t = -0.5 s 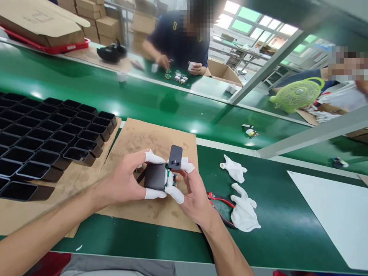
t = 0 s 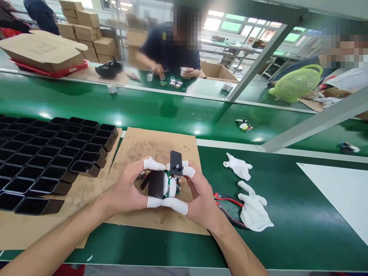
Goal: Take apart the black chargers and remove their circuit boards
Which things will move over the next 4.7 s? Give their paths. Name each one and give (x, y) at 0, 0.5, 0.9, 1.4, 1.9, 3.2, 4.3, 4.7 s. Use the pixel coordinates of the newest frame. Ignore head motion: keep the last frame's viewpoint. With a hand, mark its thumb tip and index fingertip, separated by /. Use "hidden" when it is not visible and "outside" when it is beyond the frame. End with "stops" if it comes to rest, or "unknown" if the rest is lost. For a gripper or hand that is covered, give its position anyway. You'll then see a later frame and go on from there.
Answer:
black charger casing: (157, 185) (165, 188) (162, 190) (161, 188) (161, 188) (152, 162) (160, 194) (160, 192)
circuit board with black plug cap: (172, 185) (182, 190) (171, 186) (169, 187) (167, 186) (177, 171) (174, 167) (174, 167)
left hand: (166, 199)/(164, 173) (170, 204)/(168, 173) (170, 203)/(169, 176) (171, 202)/(168, 175) (169, 203)/(169, 176) (158, 178)/(149, 155) (172, 212)/(170, 182) (171, 208)/(168, 180)
right hand: (158, 206)/(166, 172) (185, 219)/(194, 171) (171, 218)/(183, 175) (168, 213)/(179, 178) (168, 214)/(177, 175) (174, 180)/(180, 173) (163, 218)/(170, 178) (165, 210)/(171, 177)

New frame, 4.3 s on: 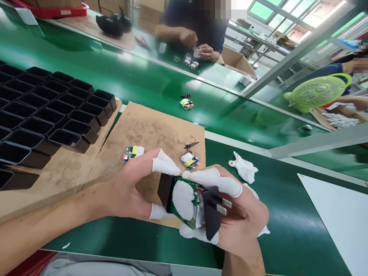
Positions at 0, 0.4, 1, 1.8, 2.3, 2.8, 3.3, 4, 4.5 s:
circuit board with black plug cap: (187, 202) (184, 198) (181, 197) (178, 195) (193, 203) (184, 197) (180, 195) stops
left hand: (176, 213)/(185, 181) (177, 210)/(181, 177) (172, 202)/(180, 177) (170, 202)/(179, 177) (178, 204)/(181, 177) (168, 199)/(184, 178) (172, 202)/(180, 176) stops
right hand: (170, 227)/(191, 178) (170, 212)/(189, 175) (170, 212)/(188, 175) (170, 203)/(181, 173) (181, 236)/(200, 177) (171, 215)/(187, 178) (170, 210)/(184, 175) (169, 210)/(183, 174) (170, 205)/(180, 173)

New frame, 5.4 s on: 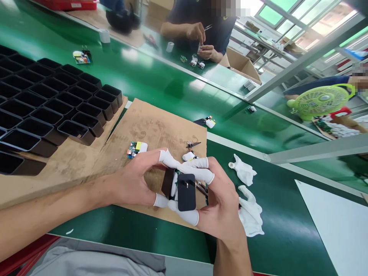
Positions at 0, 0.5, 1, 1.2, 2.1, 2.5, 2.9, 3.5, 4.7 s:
circuit board with black plug cap: (177, 186) (188, 191) (184, 190) (182, 189) (181, 189) (181, 189) (180, 188) (180, 188) (173, 182)
left hand: (175, 203)/(179, 174) (178, 204)/(181, 173) (178, 202)/(181, 174) (177, 201)/(180, 174) (175, 199)/(180, 173) (174, 199)/(180, 175) (172, 197)/(180, 174) (176, 200)/(180, 174) (172, 194)/(176, 170)
right hand: (166, 198)/(176, 170) (181, 208)/(196, 173) (173, 206)/(190, 171) (170, 205)/(186, 170) (171, 204)/(185, 170) (170, 204)/(185, 170) (173, 201)/(186, 171) (171, 203)/(185, 169) (168, 195)/(174, 166)

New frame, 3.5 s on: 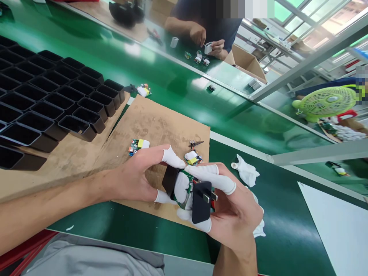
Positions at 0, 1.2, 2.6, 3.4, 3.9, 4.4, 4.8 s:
black charger casing: (170, 181) (169, 178) (177, 181) (175, 174) (174, 173) (174, 174) (186, 180)
circuit board with black plug cap: (184, 189) (177, 182) (181, 183) (179, 176) (178, 176) (178, 175) (189, 181)
left hand: (179, 200)/(184, 174) (175, 194)/(179, 170) (178, 190)/(180, 168) (176, 183)/(179, 163) (175, 183)/(179, 163) (177, 188)/(180, 162) (188, 207)/(184, 163)
right hand: (174, 204)/(191, 169) (170, 195)/(178, 166) (188, 176)/(181, 165) (171, 179)/(177, 152) (171, 180)/(177, 152) (170, 177)/(178, 150) (209, 187)/(206, 187)

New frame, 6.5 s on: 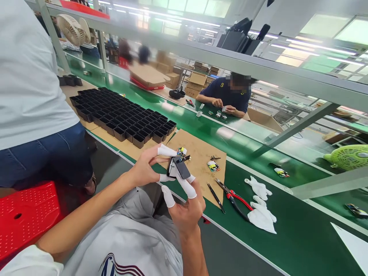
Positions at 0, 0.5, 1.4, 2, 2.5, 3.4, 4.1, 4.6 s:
black charger casing: (174, 168) (174, 169) (179, 166) (189, 154) (190, 156) (205, 177) (191, 170) (194, 178)
circuit board with black plug cap: (177, 169) (176, 169) (181, 167) (191, 155) (192, 156) hidden hidden hidden
left hand: (174, 184)/(176, 156) (174, 182)/(176, 157) (179, 177)/(181, 157) (190, 162)/(192, 146) (190, 165)/(192, 149) (205, 176)/(201, 173) (198, 175)/(188, 168) (202, 185)/(193, 177)
right hand: (167, 185)/(176, 173) (171, 175)/(180, 171) (180, 168)/(186, 169) (202, 161)/(195, 158) (183, 166)/(189, 158) (204, 179)/(196, 174) (212, 193)/(212, 188) (209, 189)/(208, 180)

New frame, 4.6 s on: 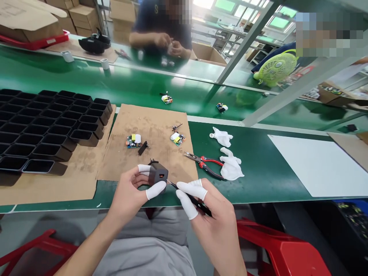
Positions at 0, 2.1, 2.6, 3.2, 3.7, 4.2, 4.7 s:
black charger casing: (158, 176) hidden (153, 176) (150, 174) (146, 173) (147, 176) (142, 174)
black tweezers: (191, 199) (170, 202) (172, 195) (176, 197) (188, 176) (175, 191) (169, 191)
right hand: (179, 193)/(172, 184) (162, 196)/(153, 188) (166, 188)/(163, 201) (172, 190)/(163, 190) (179, 171)/(176, 163) (169, 182)/(162, 184) (162, 184)/(156, 183)

